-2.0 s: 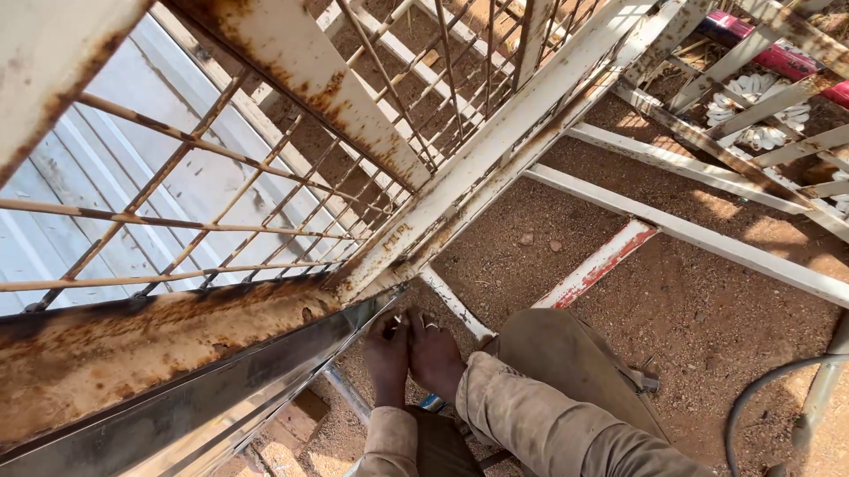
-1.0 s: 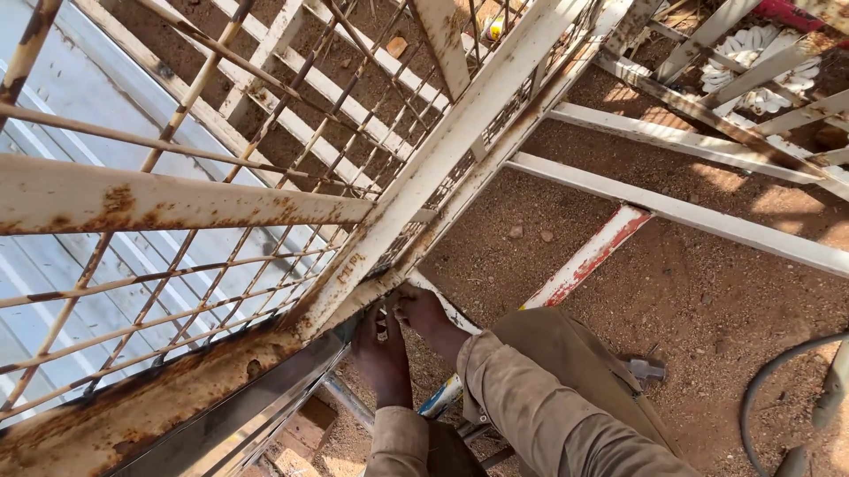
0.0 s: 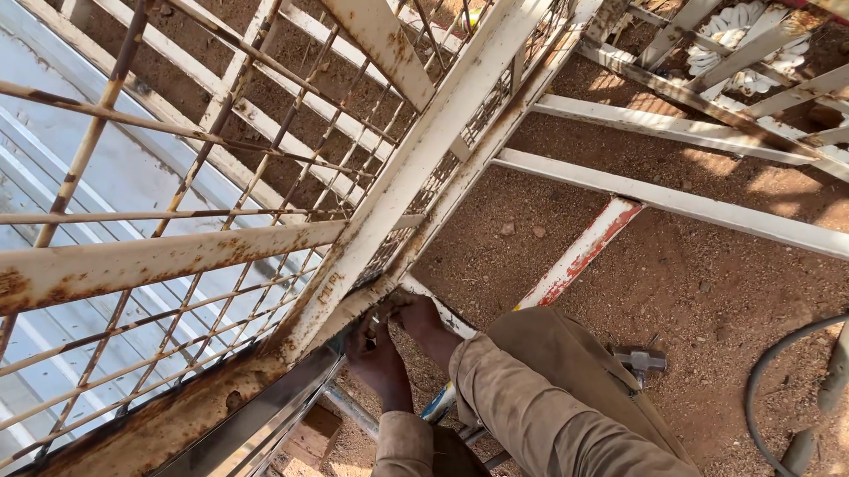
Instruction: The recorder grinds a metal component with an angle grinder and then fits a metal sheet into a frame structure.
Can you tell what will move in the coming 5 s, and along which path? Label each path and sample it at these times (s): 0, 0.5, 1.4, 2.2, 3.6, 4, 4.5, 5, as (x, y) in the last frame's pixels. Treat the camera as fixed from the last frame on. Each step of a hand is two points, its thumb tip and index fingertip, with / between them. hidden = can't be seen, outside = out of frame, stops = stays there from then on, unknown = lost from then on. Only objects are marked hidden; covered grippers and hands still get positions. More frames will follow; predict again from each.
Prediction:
left hand: (382, 319)/(371, 310) (386, 316)/(374, 309) (382, 318)/(373, 314) (386, 317)/(371, 319) (387, 309)/(383, 328) (388, 314)/(366, 323) (389, 315)/(379, 326) (391, 319)/(377, 314)
right hand: (397, 312)/(386, 305) (397, 310)/(386, 305) (398, 312)/(387, 308) (395, 311)/(387, 309) (401, 299)/(397, 310) (399, 296)/(394, 308) (401, 300)/(396, 309) (404, 296)/(402, 300)

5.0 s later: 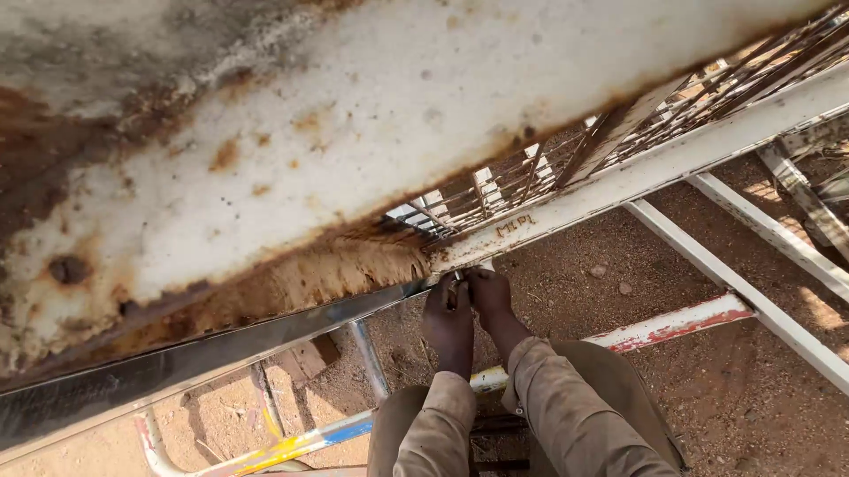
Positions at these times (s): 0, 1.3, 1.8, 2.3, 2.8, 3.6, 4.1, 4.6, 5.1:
right hand: (467, 272)/(462, 274) (467, 269)/(462, 272) (468, 268)/(460, 273) (468, 266)/(460, 272) (468, 265)/(460, 271) (480, 257)/(479, 260) (498, 246)/(498, 246) (501, 243)/(502, 243) (470, 268)/(472, 261)

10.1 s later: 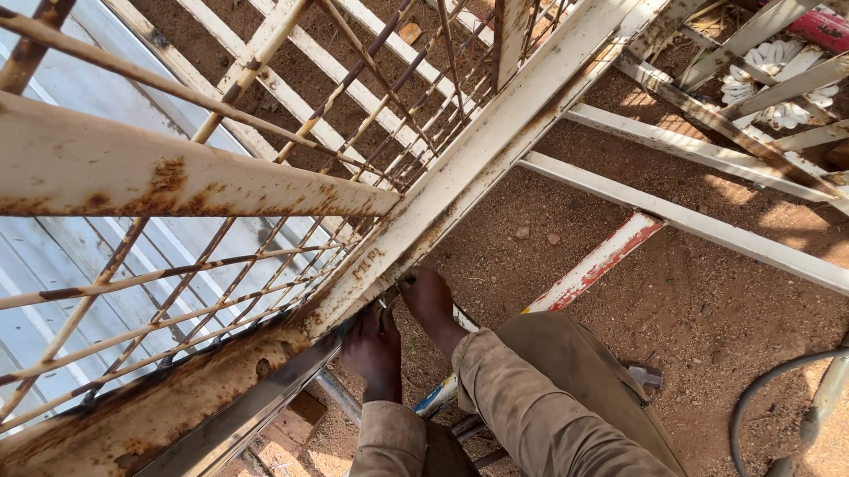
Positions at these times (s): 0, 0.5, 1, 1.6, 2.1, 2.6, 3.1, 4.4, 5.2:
small flat metal strip: (390, 294) (391, 295) (392, 295) (392, 295) (392, 297) (391, 297) (397, 300) outside outside
left hand: (388, 301)/(374, 304) (388, 301)/(372, 303) (389, 303)/(375, 304) (389, 303)/(375, 302) (391, 304)/(377, 302) (390, 303)/(376, 301) (397, 317)/(385, 307) outside/(576, 470) outside/(583, 463)
right hand: (400, 283)/(400, 284) (402, 284)/(401, 286) (404, 283)/(403, 287) (402, 285)/(402, 285) (402, 287)/(402, 286) (399, 286)/(402, 286) (409, 273)/(411, 271) outside outside

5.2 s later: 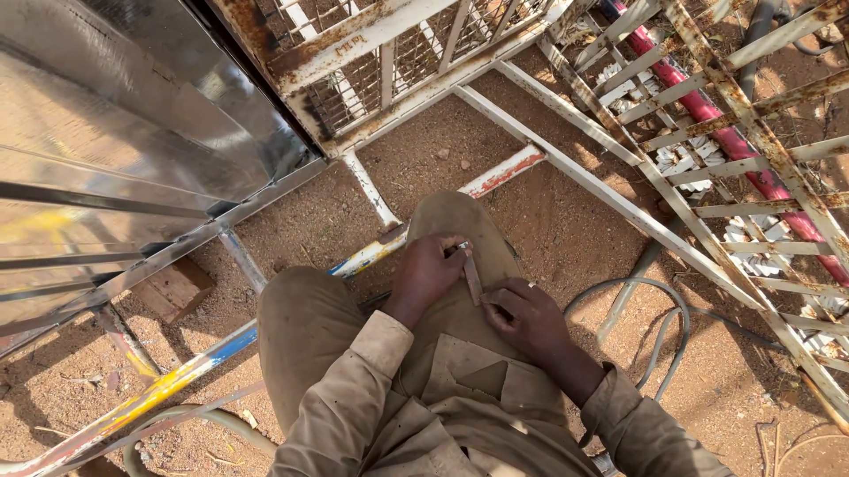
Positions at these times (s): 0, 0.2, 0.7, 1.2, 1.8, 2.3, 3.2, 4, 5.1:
small flat metal strip: (472, 276) (473, 276) (472, 277) (469, 280) (332, 339) (312, 264) (317, 262) (336, 255) (435, 236)
small white chalk piece: (487, 301) (488, 300) (489, 299) (485, 301) (579, 295) (551, 303) (505, 297) hidden hidden
left hand: (468, 251)/(466, 243) (466, 251)/(466, 244) (462, 254)/(462, 249) (456, 260)/(455, 252) (303, 361)/(301, 351) (309, 276)/(308, 273) (315, 272)/(321, 272) (328, 266)/(328, 262) (433, 249)/(426, 228)
right hand: (487, 308)/(489, 299) (493, 321)/(494, 312) (497, 308)/(497, 294) (488, 307)/(494, 297) (584, 302)/(585, 292) (558, 307)/(554, 302) (506, 300)/(505, 294) (515, 294)/(511, 285) (559, 425)/(565, 423)

